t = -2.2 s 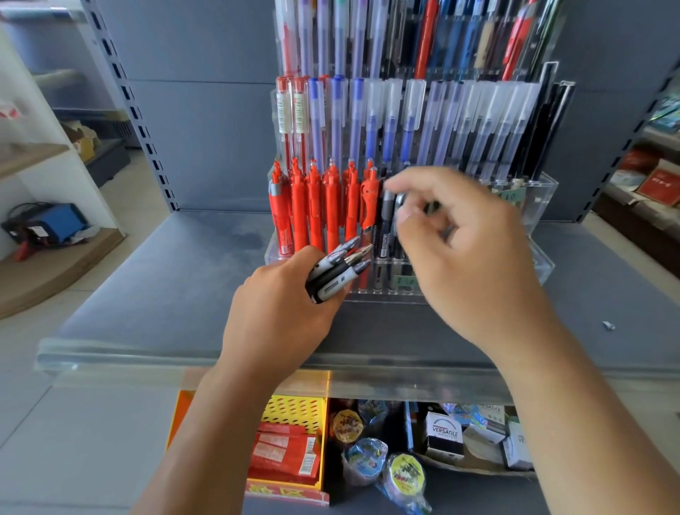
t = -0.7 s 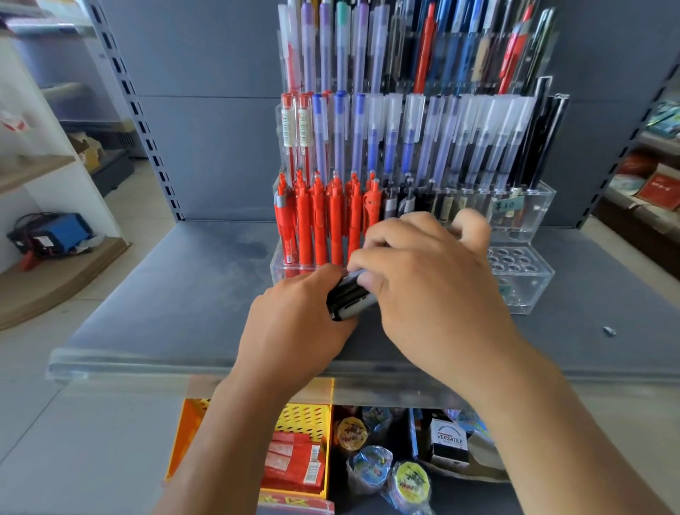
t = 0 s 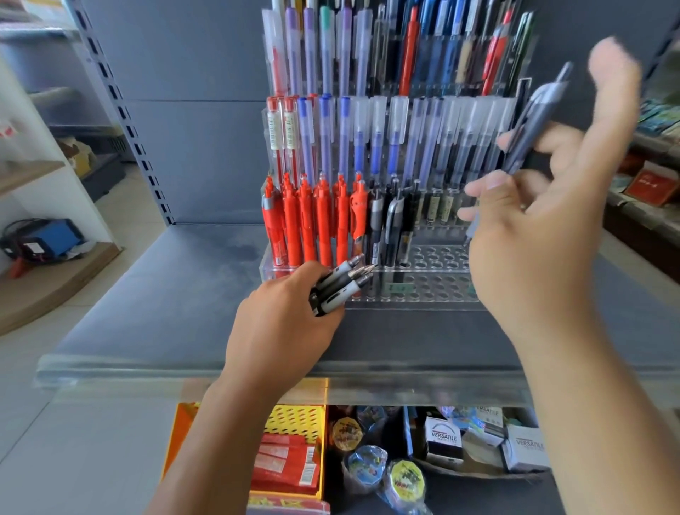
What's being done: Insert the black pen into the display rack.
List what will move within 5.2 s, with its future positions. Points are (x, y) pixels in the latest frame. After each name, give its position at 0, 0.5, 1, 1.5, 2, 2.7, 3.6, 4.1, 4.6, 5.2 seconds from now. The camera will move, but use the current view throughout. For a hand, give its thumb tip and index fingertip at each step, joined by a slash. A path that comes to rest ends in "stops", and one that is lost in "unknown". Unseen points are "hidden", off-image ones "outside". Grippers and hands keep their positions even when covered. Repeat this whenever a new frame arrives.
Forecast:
gray and black click pen: (521, 149) (455, 198) (412, 222) stops
gray and black click pen: hidden hidden hidden hidden (352, 283) (381, 276) (350, 301) (481, 166) (467, 182) (457, 187)
gray-grip click pen: (343, 294) (343, 296) (343, 295) (342, 296) (346, 309) (346, 310) (355, 322) (342, 301) stops
left hand: (341, 297)/(328, 294) (343, 297)/(331, 293) (344, 299)/(331, 291) (348, 298)/(337, 288) (342, 312)/(338, 297) (345, 311)/(337, 300) (352, 320)/(347, 308) (347, 299)/(340, 291) stops
right hand: (506, 174)/(587, 62) (435, 207)/(494, 114) (407, 222)/(407, 164) (387, 216)/(371, 204) (369, 250)/(373, 277) (399, 238)/(421, 284) (358, 278)/(375, 303) (478, 175)/(467, 154) (456, 192)/(498, 110) (444, 191)/(485, 109)

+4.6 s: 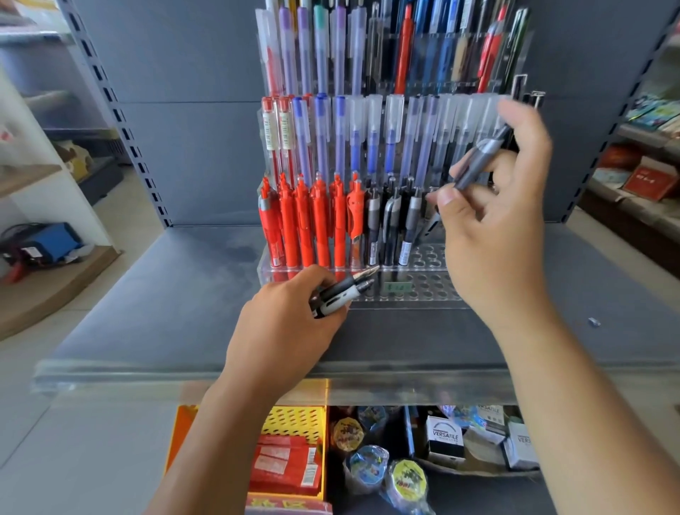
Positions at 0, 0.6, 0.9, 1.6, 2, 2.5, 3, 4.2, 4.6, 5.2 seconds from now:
gray and black click pen: (464, 181) (454, 185) (425, 201) hidden hidden hidden hidden hidden hidden hidden
black click pen: (344, 286) (344, 286) (344, 286) (340, 285) (332, 294) (355, 275) (332, 295) (456, 196) (428, 211) (434, 207)
black click pen: hidden hidden hidden hidden hidden hidden hidden (350, 285) (350, 286) (321, 297)
left hand: (346, 299)/(339, 289) (348, 299)/(339, 291) (346, 299)/(339, 291) (356, 297)/(344, 295) (347, 303)/(340, 297) (345, 298)/(327, 306) (346, 302)/(336, 292) (343, 294)/(330, 300) (343, 295)/(331, 298) (349, 291)/(343, 289)
right hand: (454, 191)/(495, 108) (442, 190)/(482, 107) (421, 213)/(419, 144) (419, 201)/(393, 186) (328, 273)/(331, 286) (383, 232)/(389, 258) (342, 270)/(335, 285) (446, 209)/(487, 120) (425, 226)/(418, 169) (330, 275)/(319, 270)

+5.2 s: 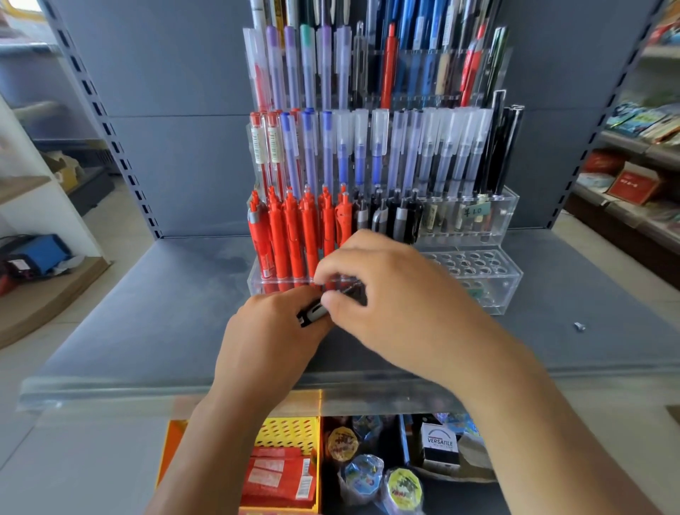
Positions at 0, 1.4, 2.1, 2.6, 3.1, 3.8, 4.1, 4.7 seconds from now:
gray-grip click pen: (317, 312) (317, 299) (464, 195) (423, 227) (420, 231) (415, 235) stops
black click pen: (310, 308) (303, 308) (319, 290) (318, 292) (320, 291) (355, 292) (337, 307) (500, 167)
left hand: (338, 301)/(333, 299) (331, 303)/(323, 317) (330, 290)/(315, 318) (331, 291)/(319, 316) (331, 293)/(318, 314) (344, 304)/(328, 318) (345, 309)/(327, 327) (334, 292)/(307, 335)
right hand: (318, 287)/(307, 281) (330, 295)/(316, 294) (481, 182)/(520, 82) (422, 217)/(425, 167) (361, 238)/(342, 212) (393, 262)/(384, 283) (355, 282)/(382, 317) (497, 181)/(538, 95)

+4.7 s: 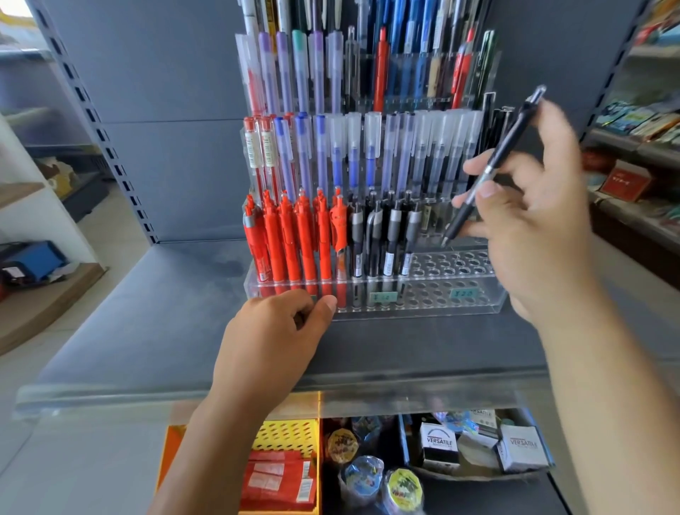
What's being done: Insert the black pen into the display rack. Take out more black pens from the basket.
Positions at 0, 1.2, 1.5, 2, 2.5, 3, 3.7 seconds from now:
black click pen: (492, 168) (424, 220) (428, 219) hidden hidden hidden hidden
left hand: (330, 295)/(304, 337) (329, 294)/(307, 335) (326, 291)/(304, 335) (371, 344)/(338, 391) (379, 474)/(340, 510) outside outside
right hand: (489, 181)/(527, 97) (437, 230)/(413, 173) (445, 224)/(438, 169) (404, 352)/(384, 355) (382, 512)/outside outside outside

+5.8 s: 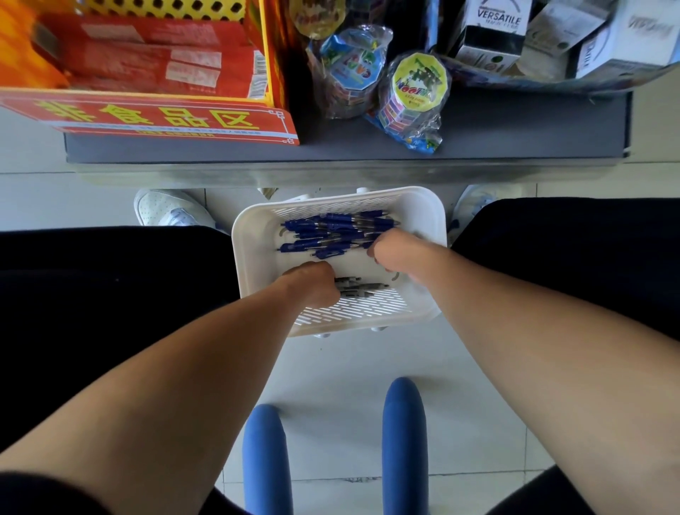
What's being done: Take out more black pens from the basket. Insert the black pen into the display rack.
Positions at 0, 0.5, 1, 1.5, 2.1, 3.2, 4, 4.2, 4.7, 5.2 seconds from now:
bunch of black pens: (351, 287) (343, 285) (344, 286) (345, 285) (347, 284) (328, 204) hidden hidden hidden hidden
left hand: (325, 288)/(327, 292) (322, 284)/(325, 287) (320, 283)/(328, 293) (326, 290)/(337, 286) (322, 303)/(327, 294) (303, 230)/(300, 228) unknown
right hand: (382, 257)/(371, 257) (380, 260)/(377, 266) (370, 283)/(369, 285) (369, 275)/(361, 275) (358, 261)/(350, 271) (406, 213)/(397, 218) unknown

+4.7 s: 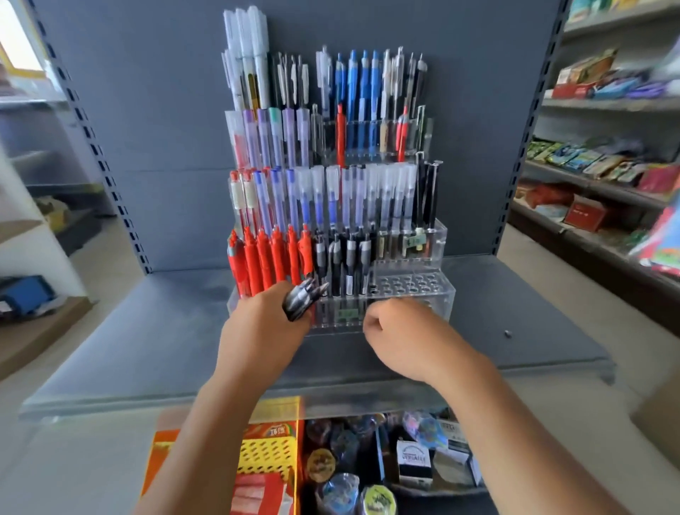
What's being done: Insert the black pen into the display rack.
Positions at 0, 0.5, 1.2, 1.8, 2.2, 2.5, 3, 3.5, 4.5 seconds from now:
bunch of black pens: (304, 297) (305, 302) (300, 312) (294, 309) (298, 310) (301, 311) (295, 306) (295, 307) (302, 310)
black click pen: hidden (326, 295) (322, 302) (341, 280) (334, 299) (325, 308) (405, 203) (417, 227) (385, 235)
left hand: (304, 309)/(292, 315) (316, 310)/(290, 320) (323, 318)/(290, 328) (314, 313)/(286, 328) (313, 316)/(293, 327) (321, 320)/(299, 326) (320, 313)/(285, 332) (320, 316)/(289, 329) (324, 317)/(289, 334)
right hand: (372, 323)/(369, 341) (358, 296)/(333, 304) (323, 302)/(316, 303) (373, 255)/(358, 254) (338, 287)/(337, 296) (334, 293)/(328, 300) (413, 216)/(394, 190) (412, 222)/(445, 162) (382, 243)/(393, 180)

